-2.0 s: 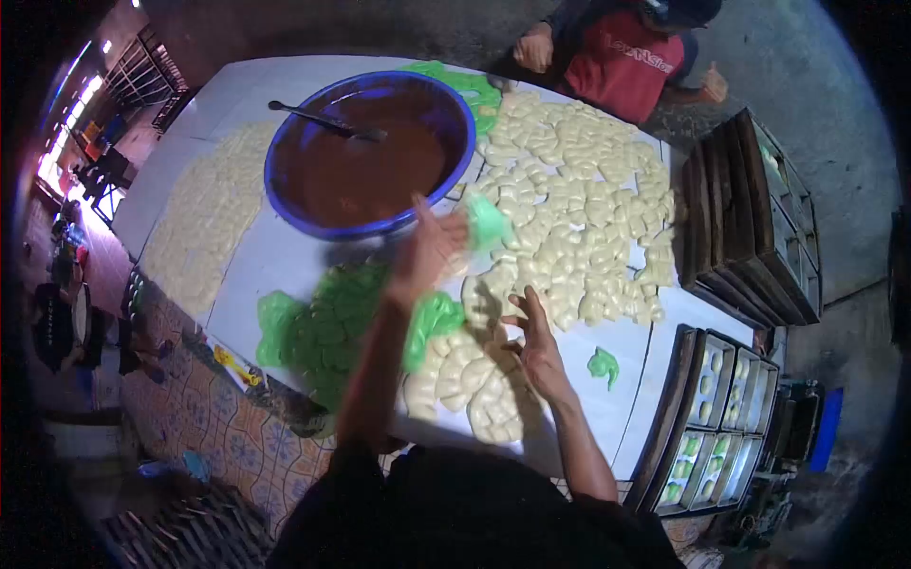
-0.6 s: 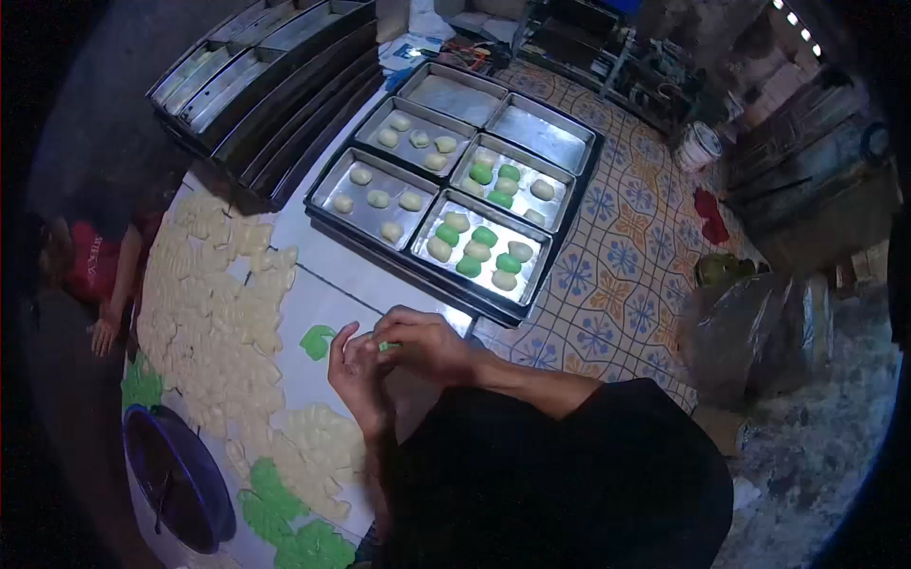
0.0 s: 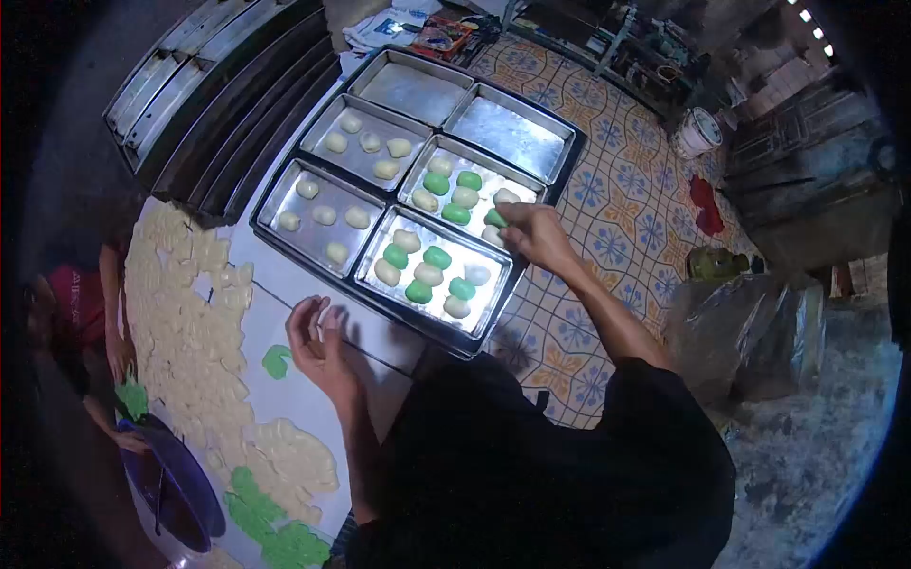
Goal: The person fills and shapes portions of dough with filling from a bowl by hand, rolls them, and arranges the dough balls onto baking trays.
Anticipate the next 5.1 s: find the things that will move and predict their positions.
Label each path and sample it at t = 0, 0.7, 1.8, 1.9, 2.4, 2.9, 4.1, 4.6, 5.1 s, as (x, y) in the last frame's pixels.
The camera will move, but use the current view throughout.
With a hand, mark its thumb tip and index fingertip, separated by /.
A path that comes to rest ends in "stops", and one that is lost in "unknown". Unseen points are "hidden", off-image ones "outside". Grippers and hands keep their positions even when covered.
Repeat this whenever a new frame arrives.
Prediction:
green dough portion: (276, 361) (279, 356) (261, 421) (269, 427) (275, 467) (244, 503) (232, 465) (264, 430) (287, 286)
left hand: (336, 318)/(312, 301) (281, 360)/(264, 351) (252, 435)/(272, 429) (246, 443)/(267, 437) (247, 483)/(245, 454) (247, 513)/(241, 509) (199, 494)/(207, 470) (251, 442)/(257, 438) (262, 350)/(227, 337)
right hand: (512, 228)/(500, 205) (483, 209)/(470, 188) (249, 422)/(240, 416) (251, 419)/(235, 406) (263, 465)/(240, 456) (216, 518)/(210, 506) (227, 467)/(225, 464) (246, 452)/(234, 446) (273, 282)/(264, 270)

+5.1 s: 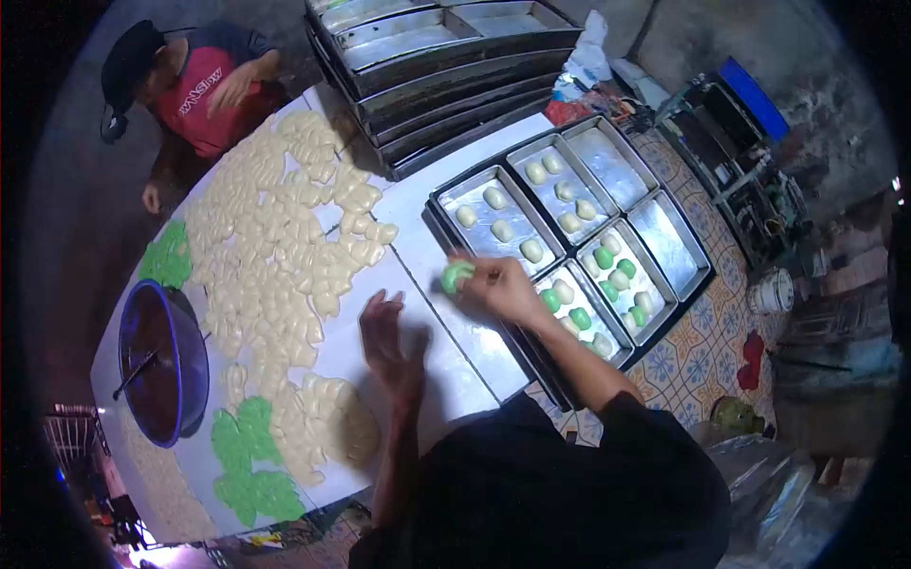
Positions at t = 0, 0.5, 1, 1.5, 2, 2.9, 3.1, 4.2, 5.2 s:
green dough portion: (455, 276) (479, 206) stops
green dough portion: (386, 321) (386, 321) (338, 387) (265, 411) (192, 380) (328, 411) (384, 397) (511, 226) (516, 223)
left hand: (418, 324)/(386, 293) (348, 391)/(346, 386) (315, 415)/(312, 397) (225, 448)/(228, 425) (161, 354)/(184, 370) (313, 414)/(312, 411) (370, 391)/(364, 391) (312, 457)/(308, 449) (237, 422)/(227, 411)
right hand: (465, 271)/(455, 252) (443, 249)/(434, 236) (321, 416)/(304, 397) (234, 440)/(237, 410) (228, 411)/(231, 370) (311, 421)/(298, 415) (371, 393)/(361, 366) (498, 237)/(498, 221) (237, 412)/(226, 401)

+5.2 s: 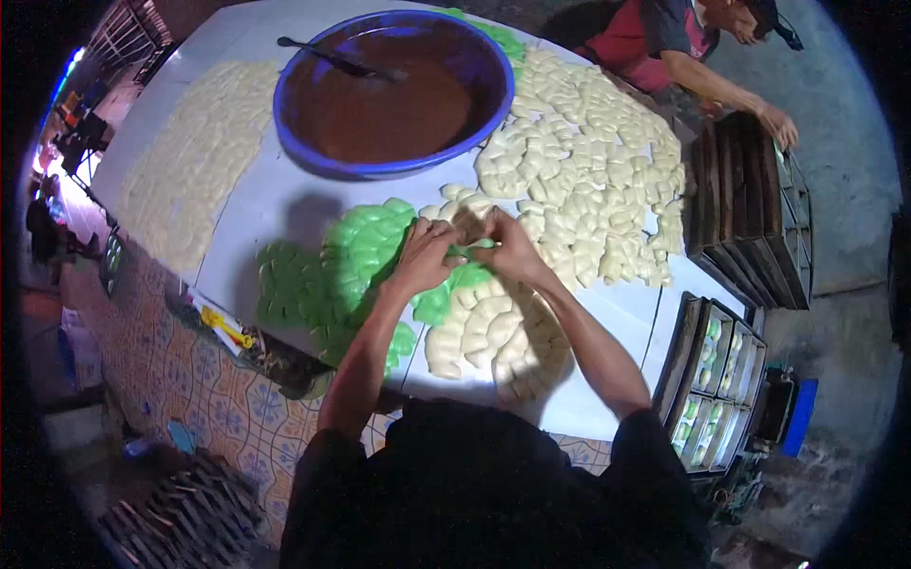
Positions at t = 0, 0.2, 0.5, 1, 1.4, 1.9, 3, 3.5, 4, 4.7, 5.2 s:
large clump of green dough: (447, 280) (476, 263) (517, 272) (506, 294) (484, 278) (546, 308) (479, 286) (479, 286) (462, 283) (458, 277) (475, 293)
green dough portion: hidden hidden hidden hidden hidden hidden hidden (612, 366) (615, 338) stops
green dough portion: hidden hidden hidden hidden hidden hidden hidden hidden hidden (722, 357) (630, 315)
left hand: (456, 253)/(458, 231) (475, 240)/(474, 232) (512, 238)/(512, 236) (487, 231)/(494, 234) (456, 220)/(448, 198) (601, 330)/(601, 331) (605, 367)/(619, 352) (634, 375)/(659, 340) (545, 296)/(550, 281) (539, 261)/(537, 255) (547, 304)/(553, 267)
right hand: (478, 248)/(489, 230) (565, 251)/(590, 238) (620, 289)/(634, 253) (722, 372)/(707, 359) (640, 377)/(657, 362) (760, 407)/(760, 401) (677, 362)/(685, 342) (648, 362)/(638, 347) (569, 305)/(574, 288) (744, 362)/(749, 351) (547, 303)/(541, 285)

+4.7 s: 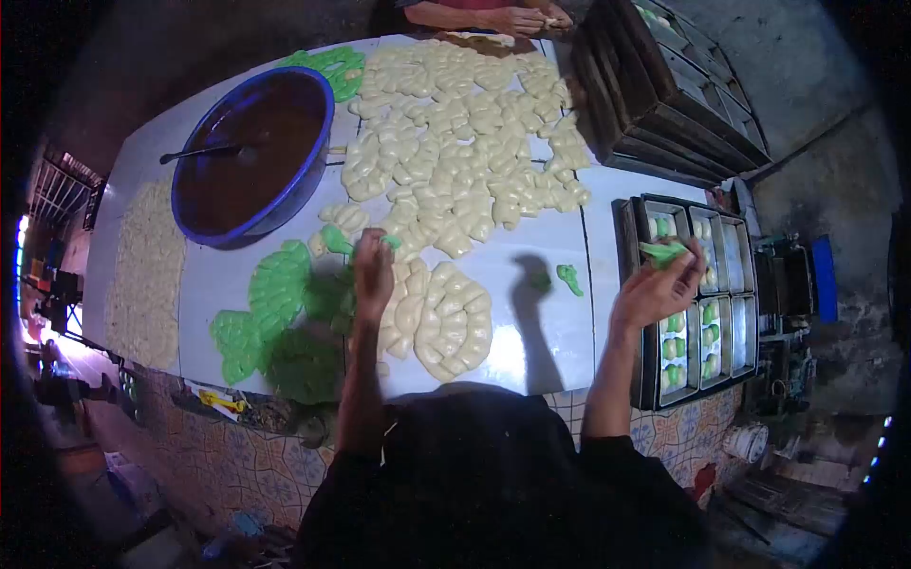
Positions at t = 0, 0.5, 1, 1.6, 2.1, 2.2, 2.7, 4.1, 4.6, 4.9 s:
large clump of green dough: (339, 284) (347, 293) (333, 289) (345, 286) (330, 295) (333, 294) (346, 295) (326, 306) (335, 296) (339, 308)
green dough portion: (663, 252) (548, 250) stops
green dough portion: hidden (424, 271) (601, 240) (504, 250) stops
green dough portion: hidden hidden hidden (397, 262) (560, 299) (526, 329) hidden (531, 340) stops
green dough portion: hidden hidden hidden hidden hidden hidden hidden hidden (363, 253) (593, 216)
left hand: (394, 240)/(393, 236) (399, 277)/(386, 242) (390, 265)/(388, 264) (340, 291)/(317, 255) (359, 301)/(350, 264) (350, 300)/(335, 266) (339, 288)/(331, 277) (307, 325)/(299, 317) (324, 301)/(310, 292) (308, 298)/(298, 286)
right hand: (670, 247)/(674, 231) (412, 276)/(401, 261) (561, 233)/(588, 204) (369, 266)/(365, 261) (546, 280)/(529, 236) (542, 316)/(543, 276) (358, 275)/(349, 269) (382, 288)/(371, 273) (340, 262)/(335, 254) (601, 204)/(592, 190)

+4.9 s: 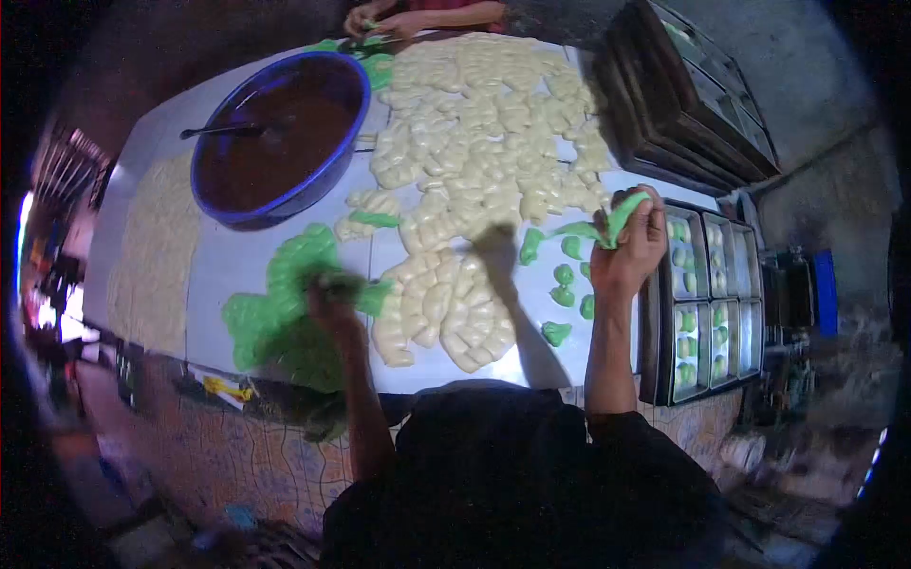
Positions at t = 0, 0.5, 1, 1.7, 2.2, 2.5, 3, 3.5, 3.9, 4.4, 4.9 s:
large clump of green dough: (364, 294) (535, 290) (631, 314) (583, 299) (568, 286) (499, 251) (509, 281) (517, 303) stops
green dough portion: (555, 333) (555, 333) (555, 333) (555, 333) (555, 333) (555, 333) (555, 333) (550, 344) (508, 311) (396, 178) (473, 229)
green dough portion: (623, 213) (601, 244) stops
green dough portion: hidden hidden (722, 309) (744, 323) (625, 297) stops
green dough portion: hidden hidden hidden hidden hidden (622, 304) (641, 344) (605, 333) stops
left hand: (333, 282)/(322, 270) (543, 289)/(525, 252) (519, 268)/(528, 276) (587, 301)/(586, 295) (611, 288)/(609, 267) (559, 264)/(536, 219) (560, 290)/(565, 258) (515, 305)/(511, 285) (506, 308)/(504, 301) (299, 176)/(374, 160) (326, 129)/(328, 145)
right hand: (645, 198)/(636, 185) (568, 303)/(565, 260) (764, 301)/(751, 287) (797, 306)/(792, 290) (584, 316)/(588, 287) (670, 270)/(656, 278) (679, 315)/(656, 296) (554, 343)/(551, 327) (520, 300)/(515, 286) (459, 284)/(439, 227) (445, 245)/(450, 214)

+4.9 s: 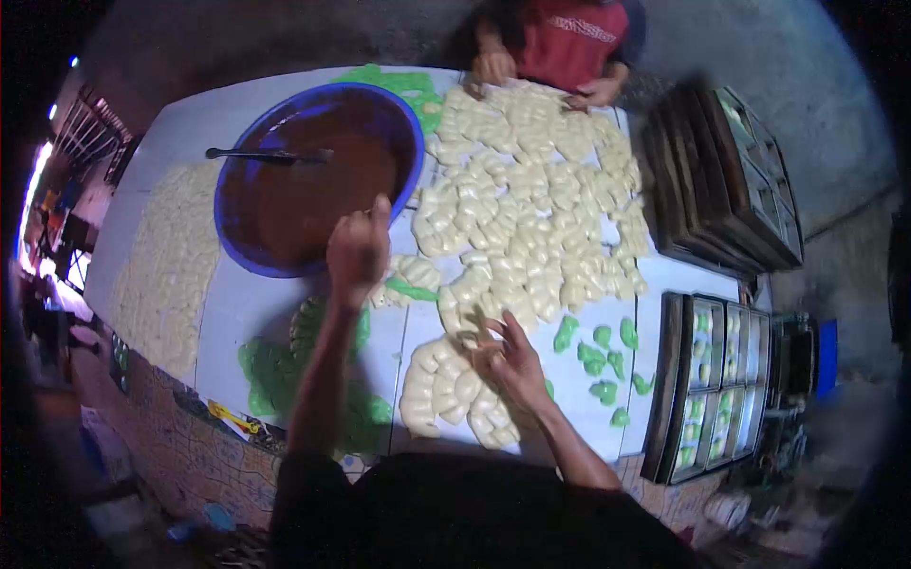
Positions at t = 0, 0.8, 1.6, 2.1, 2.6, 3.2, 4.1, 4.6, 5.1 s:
green dough portion: (532, 352) (614, 419) (709, 350) (698, 348) stops
green dough portion: (604, 391) (604, 391) (604, 391) (604, 391) (604, 391) (612, 412) (536, 361) (484, 325) (584, 392)
left hand: (379, 202)/(376, 213) (594, 417)/(601, 405) (673, 390)/(667, 358) (602, 418)/(597, 407) (567, 422)/(569, 414) (591, 431)/(590, 410) (348, 179)/(356, 164) (453, 303)/(472, 297) (592, 401)/(590, 396)
right hand: (496, 349)/(500, 309) (624, 418)/(633, 408) (700, 360)/(709, 342) (701, 350)/(699, 338) (698, 355)/(697, 344) (624, 430)/(625, 413) (497, 355)/(507, 295) (512, 330)/(500, 323) (617, 405)/(624, 392)

